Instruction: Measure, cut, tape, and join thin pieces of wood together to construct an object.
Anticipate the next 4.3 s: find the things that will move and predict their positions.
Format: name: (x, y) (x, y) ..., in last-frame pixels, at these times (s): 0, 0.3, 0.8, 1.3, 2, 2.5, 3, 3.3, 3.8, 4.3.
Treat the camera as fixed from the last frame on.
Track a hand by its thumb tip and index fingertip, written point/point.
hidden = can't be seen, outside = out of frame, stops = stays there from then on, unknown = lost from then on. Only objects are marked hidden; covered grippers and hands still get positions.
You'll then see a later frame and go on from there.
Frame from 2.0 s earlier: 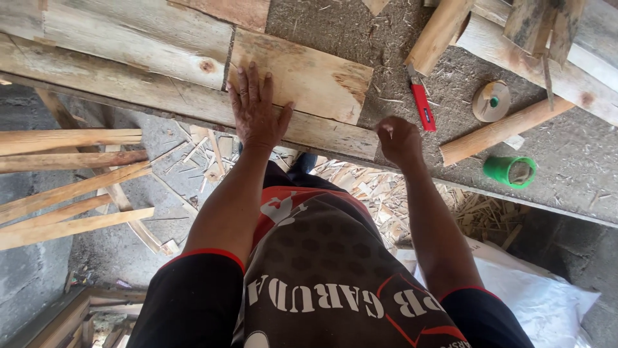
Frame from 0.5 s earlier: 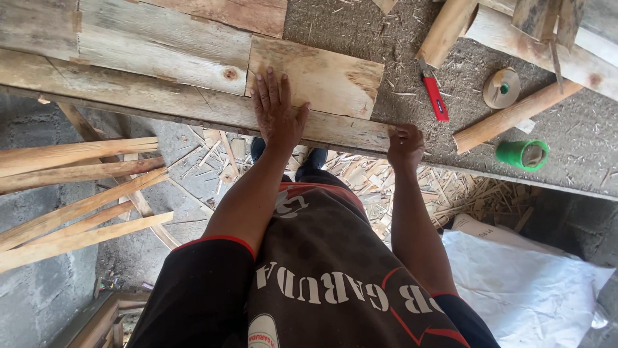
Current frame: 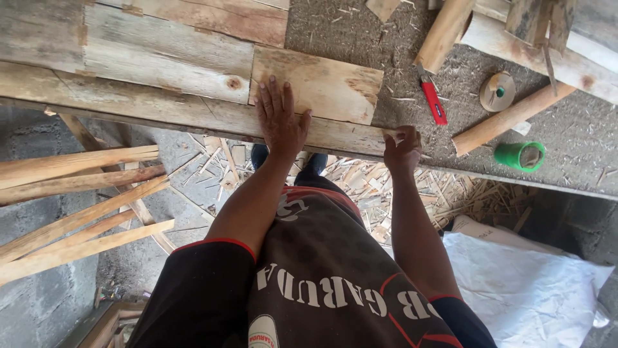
green plastic cup: (519, 156) (519, 156) (519, 156) (519, 156) (519, 156) (519, 156) (519, 156) (519, 156) (519, 156) (504, 155)
left hand: (310, 110)/(285, 82) (300, 109)/(284, 81) (304, 115)/(283, 83) (306, 116)/(284, 84) (312, 126)/(296, 92) (312, 125)/(303, 107) (296, 120)/(289, 101) (285, 118)/(279, 97) (282, 125)/(274, 104) (280, 126)/(268, 99)
right hand: (386, 136)/(396, 130) (376, 115)/(381, 112) (380, 114)/(383, 114) (385, 119)/(390, 113) (358, 185)/(361, 179) (416, 171)/(419, 167) (469, 142)/(480, 136) (464, 122)/(472, 113) (528, 125)/(554, 126) (487, 151)/(541, 142)

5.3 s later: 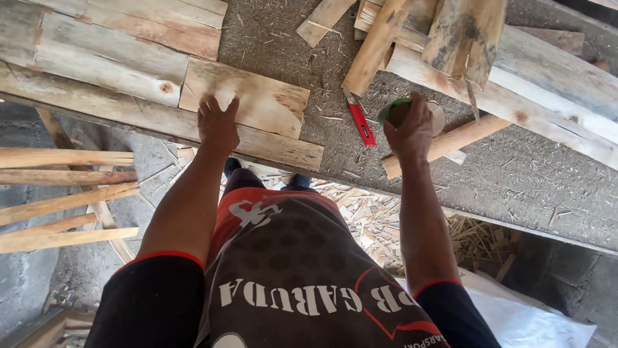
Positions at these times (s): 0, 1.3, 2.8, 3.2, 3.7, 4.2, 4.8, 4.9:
red utility knife: (359, 121) (353, 132) (559, 150) outside outside (474, 271) (479, 206) (452, 205)
roll of brown paper tape: (435, 118) (435, 118) (450, 121) (452, 125) (476, 128) (445, 129) (438, 130) (438, 130)
strip of brown paper tape: hidden hidden (514, 119) (545, 131) outside (417, 203) (381, 174) (347, 165)
left hand: (232, 130)/(237, 97) (230, 130)/(234, 93) (311, 126)/(299, 93) (340, 142)/(335, 107) (387, 151)/(385, 137) (450, 136)/(446, 137) (384, 166)/(377, 167) (329, 169)/(327, 172)
right hand: (383, 125)/(413, 91) (359, 149)/(360, 137) (553, 136)/(544, 149) outside outside (461, 300)/(434, 287) (487, 202)/(467, 198) (459, 189)/(448, 192)

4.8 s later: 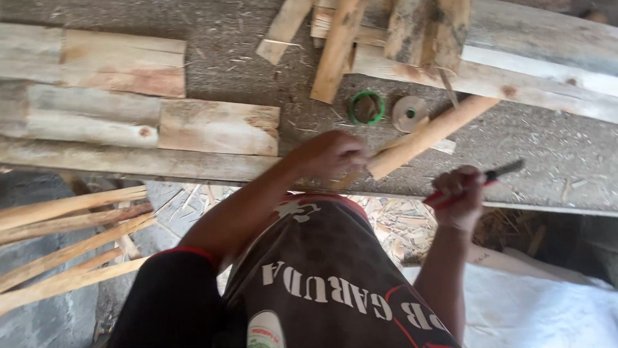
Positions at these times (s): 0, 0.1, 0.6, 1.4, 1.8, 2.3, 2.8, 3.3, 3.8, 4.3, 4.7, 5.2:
red utility knife: (468, 186) (448, 184) (417, 150) (422, 168) (426, 175) (438, 161) (436, 168) (436, 167) (420, 172) (407, 169) (399, 165) (405, 171)
strip of brown paper tape: (362, 169) (332, 164) (354, 133) (340, 150) (364, 133) (388, 143) (393, 147) (379, 157) (368, 164) (370, 163) (385, 154) (346, 168)
left hand: (363, 161)/(358, 162) (314, 172)/(314, 175) (340, 170)/(338, 150) (410, 129)/(428, 119) (412, 135)/(423, 128) (389, 149)/(393, 144) (383, 172)/(377, 159) (395, 151)/(397, 152) (390, 153)/(399, 146) (387, 155)/(398, 147) (387, 156)/(397, 149) (377, 154)/(394, 134)
right hand: (482, 176)/(461, 175) (458, 164)/(447, 169) (410, 146)/(408, 147) (415, 165)/(418, 156) (419, 172)/(421, 163) (431, 169)/(431, 163) (431, 173)/(431, 164) (434, 176)/(433, 166) (424, 176)/(418, 164) (415, 175)/(408, 165) (409, 174)/(405, 163) (412, 180)/(408, 172)

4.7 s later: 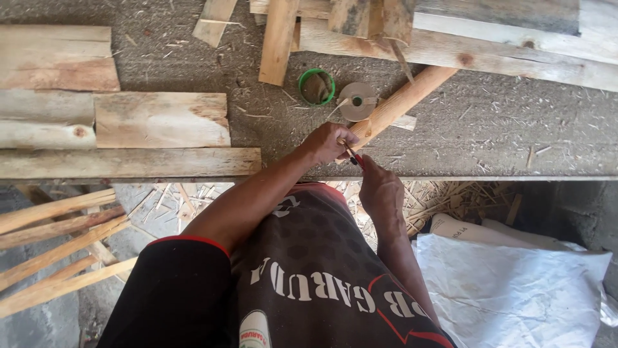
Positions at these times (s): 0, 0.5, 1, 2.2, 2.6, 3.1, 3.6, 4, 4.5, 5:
red utility knife: (354, 158) (362, 163) (353, 164) (52, 156) (74, 145) (139, 125) (135, 151) (138, 144) (163, 146) (153, 148)
strip of brown paper tape: (344, 147) (301, 163) (246, 185) (31, 174) (55, 176) (133, 145) (139, 162) (138, 160) (134, 168) (139, 169)
left hand: (346, 149)/(356, 141) (335, 148)/(350, 126) (254, 140)/(255, 137) (13, 179)/outside (36, 193)/(40, 180) (138, 145)/(139, 146) (142, 136)/(145, 126) (140, 139)/(143, 123) (138, 138)/(137, 115) (142, 132)/(143, 130)
right hand: (364, 167)/(361, 155) (369, 172)/(366, 164) (354, 171)/(357, 166) (46, 173)/(56, 173) (67, 163)/(74, 167) (132, 138)/(143, 139) (141, 156)/(139, 146) (147, 150)/(141, 140) (175, 154)/(174, 146) (161, 155)/(165, 151)

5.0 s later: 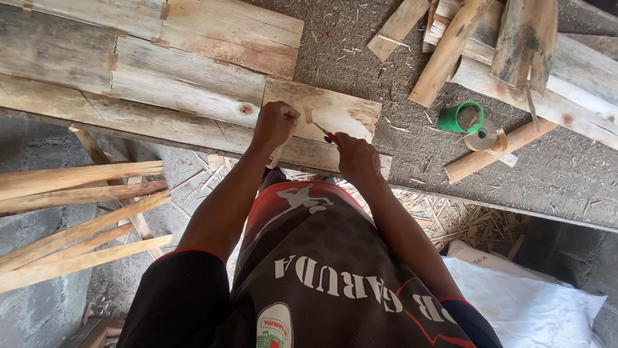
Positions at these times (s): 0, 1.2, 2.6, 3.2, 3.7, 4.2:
red utility knife: (330, 137) (318, 131) (332, 134) (324, 132) (320, 129) (328, 133)
strip of brown paper tape: (279, 151) (299, 123) (289, 146) (293, 145) (293, 144) (293, 150)
left hand: (296, 118)/(296, 116) (304, 124)/(310, 114) (301, 121)/(300, 114) (303, 123)/(305, 113) (306, 125)/(310, 111) (307, 124)/(300, 112)
right hand: (339, 145)/(338, 142) (332, 142)/(325, 126) (340, 143)/(338, 130) (334, 141)/(329, 127) (333, 138)/(326, 125) (341, 142)/(335, 128)

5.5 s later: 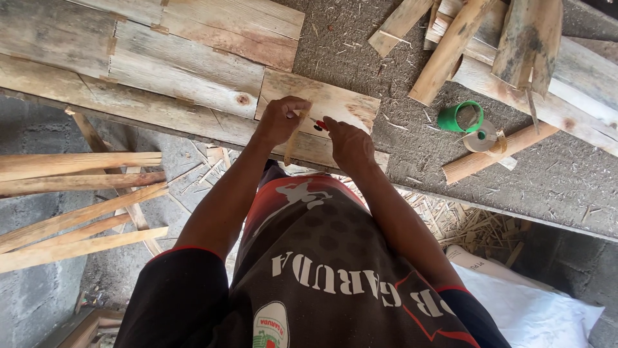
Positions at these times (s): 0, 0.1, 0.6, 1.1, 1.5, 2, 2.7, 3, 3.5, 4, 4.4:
red utility knife: (321, 125) (320, 124) (324, 130) (329, 128) (331, 127) (328, 127) (323, 127) (321, 127) (318, 125) (326, 128) (333, 127)
strip of brown paper tape: (292, 142) (290, 143) (284, 153) (289, 145) (291, 142) (295, 143) (295, 143) (295, 142) (294, 141) (294, 147) (300, 145)
left hand: (303, 118)/(309, 105) (302, 118)/(310, 107) (302, 105)/(299, 109) (305, 115)/(302, 110) (301, 113)/(302, 108) (304, 115)/(304, 104) (303, 119)/(311, 107) (304, 119)/(311, 107) (305, 120)/(312, 110) (306, 114)/(306, 93) (308, 122)/(303, 116)
right hand: (333, 132)/(327, 118) (332, 132)/(325, 118) (336, 138)/(331, 124) (338, 139)/(337, 124) (339, 136)/(338, 122) (337, 136)/(335, 121) (332, 136)/(327, 120) (332, 136)/(326, 120) (335, 137)/(325, 118) (342, 140)/(334, 123) (345, 136)/(341, 122)

